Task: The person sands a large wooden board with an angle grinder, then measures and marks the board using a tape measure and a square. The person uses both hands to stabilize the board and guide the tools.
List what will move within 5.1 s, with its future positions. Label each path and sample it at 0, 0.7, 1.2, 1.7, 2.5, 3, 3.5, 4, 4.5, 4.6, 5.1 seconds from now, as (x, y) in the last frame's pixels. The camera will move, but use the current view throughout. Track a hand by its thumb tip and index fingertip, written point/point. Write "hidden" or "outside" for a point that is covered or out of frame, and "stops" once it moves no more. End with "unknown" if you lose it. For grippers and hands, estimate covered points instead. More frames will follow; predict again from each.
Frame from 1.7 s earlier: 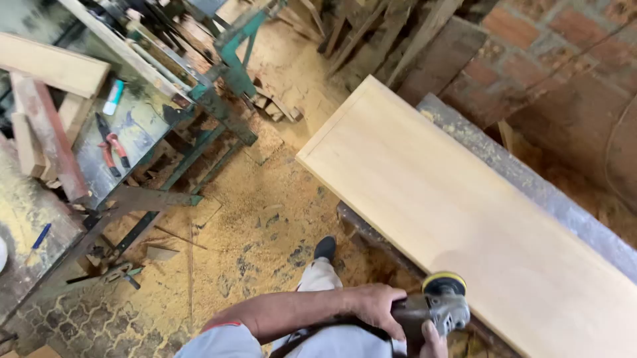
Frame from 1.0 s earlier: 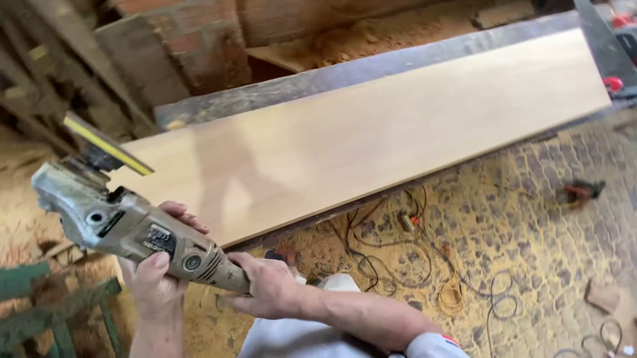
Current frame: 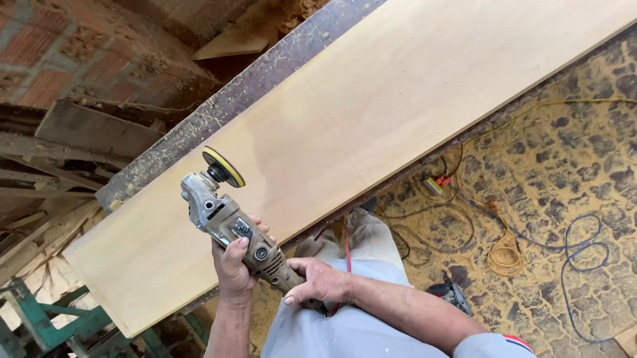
grey angle grinder with yellow sanding disc: (231, 227) (225, 166) (244, 236) outside (357, 351) (395, 248) (393, 244) (396, 240) stops
orange plug on red power cord: (445, 182) (445, 182) (445, 182) (445, 182) (445, 182) (445, 182) (444, 185) (443, 187) (445, 198) (446, 200) (448, 211)
yellow power outlet box: (434, 186) (434, 186) (434, 186) (434, 186) (434, 186) (434, 186) (434, 186) (439, 178) (445, 176) (445, 171) (445, 171)
left hand: (242, 238)/(243, 216) (241, 186)/(250, 167) (255, 261)/(264, 229) outside outside/(346, 346) (404, 258)/(394, 252) (402, 249)/(389, 243) (405, 246)/(394, 240) (406, 244)/(394, 241) stops
right hand: (288, 302)/(277, 282) (270, 251)/(269, 237) (283, 327)/(274, 296) outside (389, 329)/(384, 303) (452, 207)/(459, 204) (432, 185)/(434, 186) (439, 180)/(441, 184) (454, 186)/(449, 178) (455, 182)/(453, 170) (450, 197)/(451, 208)

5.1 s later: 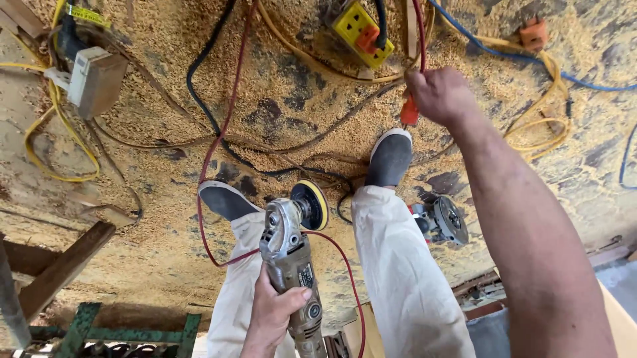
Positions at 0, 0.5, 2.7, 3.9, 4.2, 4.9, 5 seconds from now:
grey angle grinder with yellow sanding disc: (291, 266) (283, 268) outside outside outside outside outside
orange plug on red power cord: (410, 110) (398, 62) hidden hidden hidden hidden hidden
right hand: (411, 74)/(418, 102) (417, 58)/(418, 64) outside outside outside outside outside

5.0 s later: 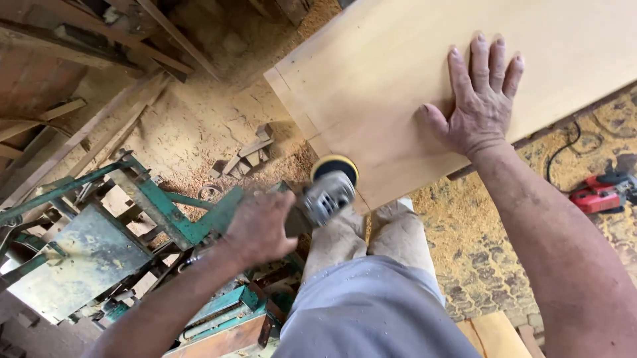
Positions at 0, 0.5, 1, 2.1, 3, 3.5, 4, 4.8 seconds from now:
grey angle grinder with yellow sanding disc: (318, 204) (325, 206) (262, 133) (243, 112) (260, 142) (437, 231) outside (587, 247)
left hand: (295, 241)/(285, 201) (306, 250)/(294, 207) (255, 181)/(237, 142) (243, 168)/(223, 124) (290, 183)/(250, 148) (505, 312)/(479, 256) outside outside
right hand: (428, 105)/(456, 49) (426, 102)/(457, 47) (425, 104)/(456, 50) (425, 104)/(459, 49) (426, 130)/(458, 71) (440, 267)/(433, 253) (576, 345)/(552, 314) (534, 292)/(530, 284)

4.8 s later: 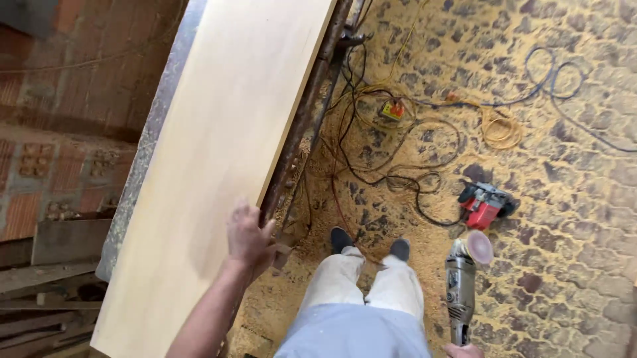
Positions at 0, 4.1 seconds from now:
left hand: (275, 221)/(262, 223) outside
right hand: outside/(444, 350) (383, 233)/(384, 231)

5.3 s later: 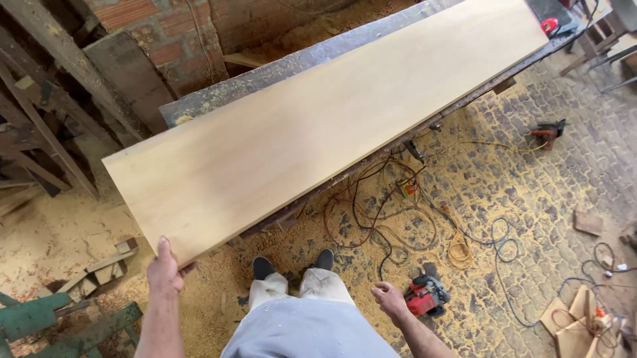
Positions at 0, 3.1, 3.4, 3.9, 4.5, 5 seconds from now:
red tape measure: (548, 26) (548, 26) (548, 26) (544, 28) (531, 31) (534, 22)
left hand: (164, 239)/(174, 250) (503, 164)/(492, 171) (507, 126)/(489, 133) (519, 122)/(510, 133) (555, 147)/(550, 150) (548, 136)/(537, 148)
right hand: (372, 290)/(374, 287) (599, 166)/(599, 170) (585, 99)/(578, 100) (556, 26)/(548, 17) (542, 32)/(533, 26) (547, 21)/(540, 18)

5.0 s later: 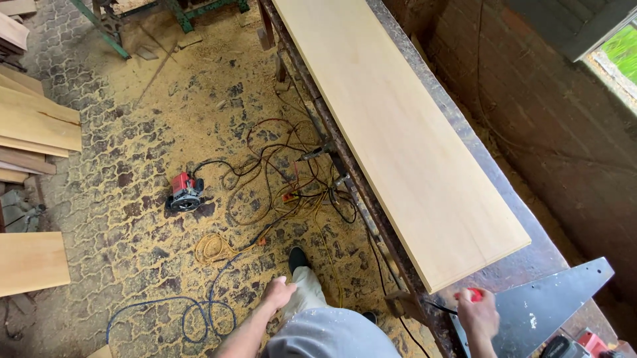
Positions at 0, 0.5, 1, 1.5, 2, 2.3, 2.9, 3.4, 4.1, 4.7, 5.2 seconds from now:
red tape measure: (474, 295) (370, 293) (352, 352) (344, 336) (333, 332) (349, 340) (294, 325) (220, 291) (201, 234) (212, 170) (197, 144)
left hand: (293, 286)/(282, 277) (373, 281)/(373, 286) outside/(402, 344) (369, 340)/(385, 302) (367, 343)/(372, 293) outside/(394, 342) (311, 312)/(307, 313) (226, 254)/(219, 272) (213, 198)/(207, 211) (226, 142)/(219, 152) (209, 120)/(202, 130)
right hand: (465, 292)/(476, 294) (370, 298)/(381, 284) (386, 349)/(379, 343) (371, 335)/(364, 337) (359, 319)/(354, 316) (375, 342)/(378, 343) (466, 269)/(460, 268) (348, 194)/(373, 177) (334, 163)/(367, 156) (337, 162)/(370, 155) (293, 151)/(319, 154)

